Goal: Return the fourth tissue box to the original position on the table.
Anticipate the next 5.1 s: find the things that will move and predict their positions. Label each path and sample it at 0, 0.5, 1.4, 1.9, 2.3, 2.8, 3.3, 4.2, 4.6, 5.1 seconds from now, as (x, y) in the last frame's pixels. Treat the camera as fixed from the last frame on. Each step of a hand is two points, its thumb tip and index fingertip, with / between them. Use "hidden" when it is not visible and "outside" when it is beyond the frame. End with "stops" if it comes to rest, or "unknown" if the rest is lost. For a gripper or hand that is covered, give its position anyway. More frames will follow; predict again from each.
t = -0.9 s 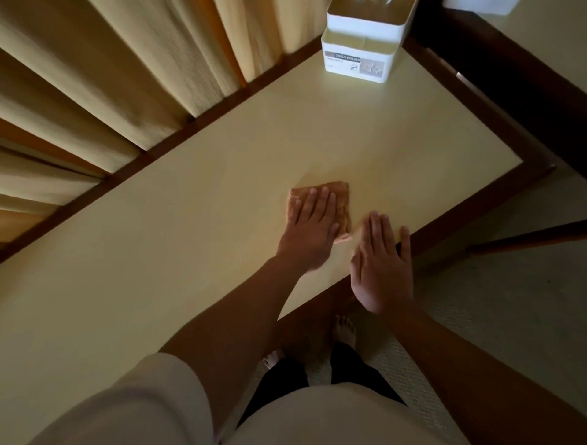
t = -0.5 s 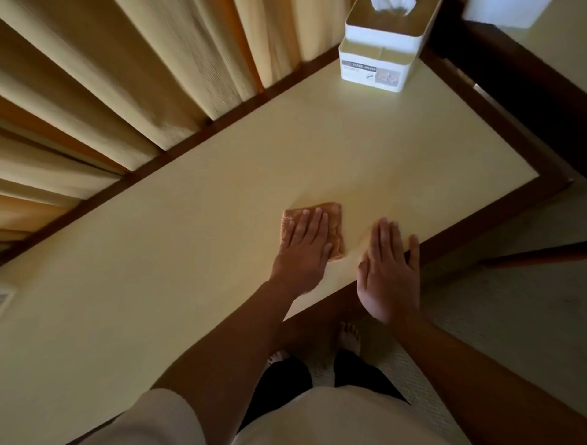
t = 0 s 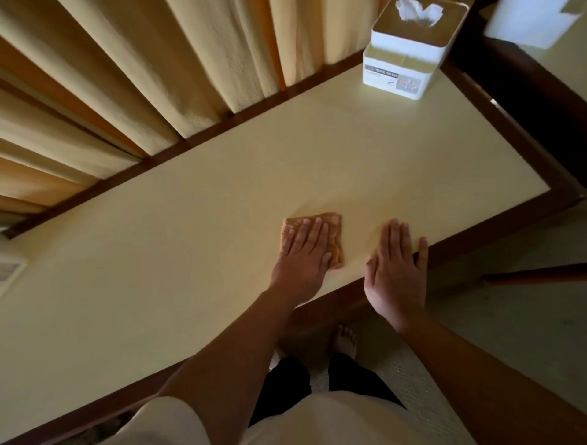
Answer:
folded orange cloth: (312, 242) (317, 234) (344, 163) (392, 134) (467, 127) (478, 160) (377, 199) (230, 302) (215, 311) (220, 309)
left hand: (326, 254)/(321, 227) (333, 241)/(323, 214) (349, 164)/(352, 158) (393, 142)/(399, 127) (472, 142)/(484, 116) (476, 174)/(493, 149) (393, 209)/(382, 183) (234, 313)/(229, 283) (204, 324)/(199, 291) (209, 295)/(216, 279)
right hand: (375, 256)/(393, 225) (375, 255)/(392, 226) (388, 191)/(403, 168) (425, 169)/(447, 146) (462, 196)/(500, 174) (465, 208)/(525, 190) (387, 245)/(420, 200) (257, 335)/(259, 299) (233, 313)/(239, 289) (224, 285)/(240, 292)

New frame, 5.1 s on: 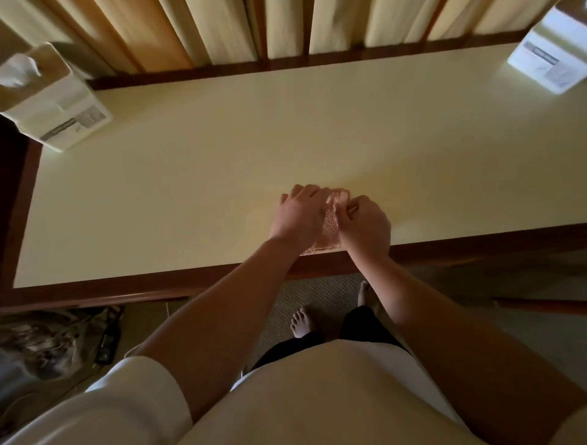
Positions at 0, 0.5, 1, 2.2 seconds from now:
left hand: (318, 205)/(326, 193) (314, 212)/(323, 194) (316, 233)/(306, 204) (317, 242)/(300, 211)
right hand: (342, 198)/(347, 212) (351, 198)/(354, 201) (342, 221)/(353, 188) (332, 247)/(338, 214)

